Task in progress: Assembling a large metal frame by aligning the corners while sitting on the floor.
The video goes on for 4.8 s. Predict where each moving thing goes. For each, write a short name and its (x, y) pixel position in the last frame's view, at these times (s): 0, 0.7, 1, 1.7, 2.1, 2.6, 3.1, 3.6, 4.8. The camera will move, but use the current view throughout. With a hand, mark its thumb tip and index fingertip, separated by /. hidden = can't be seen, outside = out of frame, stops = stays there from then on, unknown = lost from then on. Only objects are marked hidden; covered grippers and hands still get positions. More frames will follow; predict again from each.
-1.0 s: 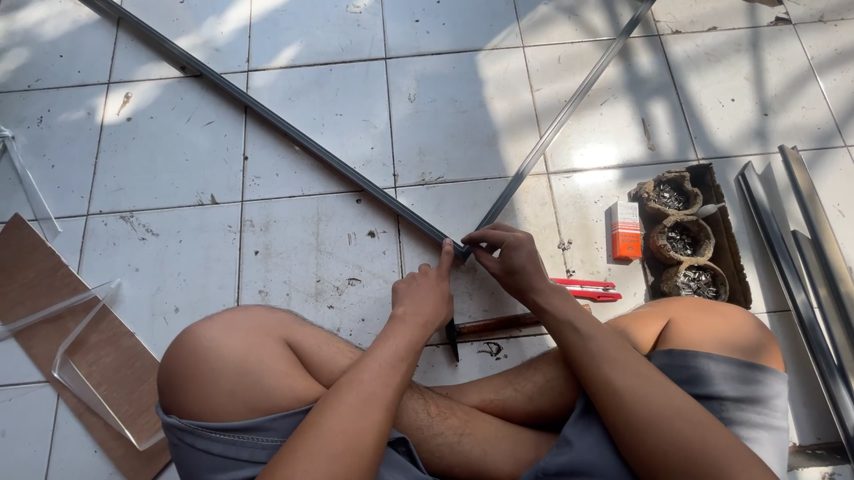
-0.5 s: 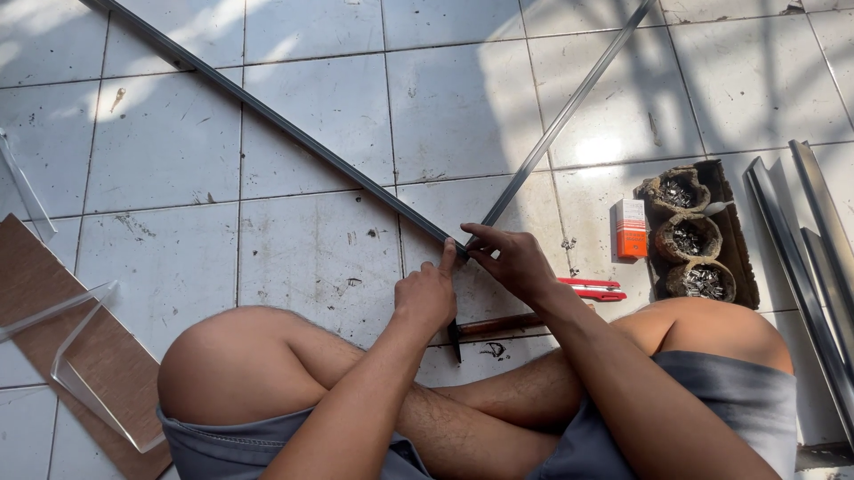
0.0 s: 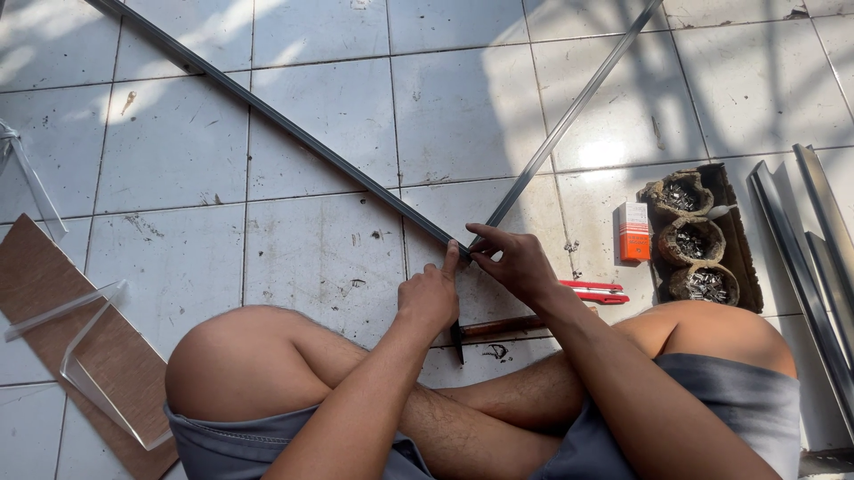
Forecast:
hammer with brown wooden handle: (508, 327) (517, 329) (536, 299) (532, 284) (535, 281) (530, 274) (535, 283) stops
left hand: (450, 293)/(451, 245) (439, 290)/(438, 245) (428, 296)/(427, 250) (431, 296)/(449, 254) stops
right hand: (476, 255)/(468, 223) (473, 353)/(470, 326) (489, 282)/(489, 269) (484, 269)/(477, 259) (482, 268)/(478, 253) (497, 252)/(498, 247) (483, 264)/(483, 257) (485, 269)/(485, 264) (485, 267)/(485, 264)

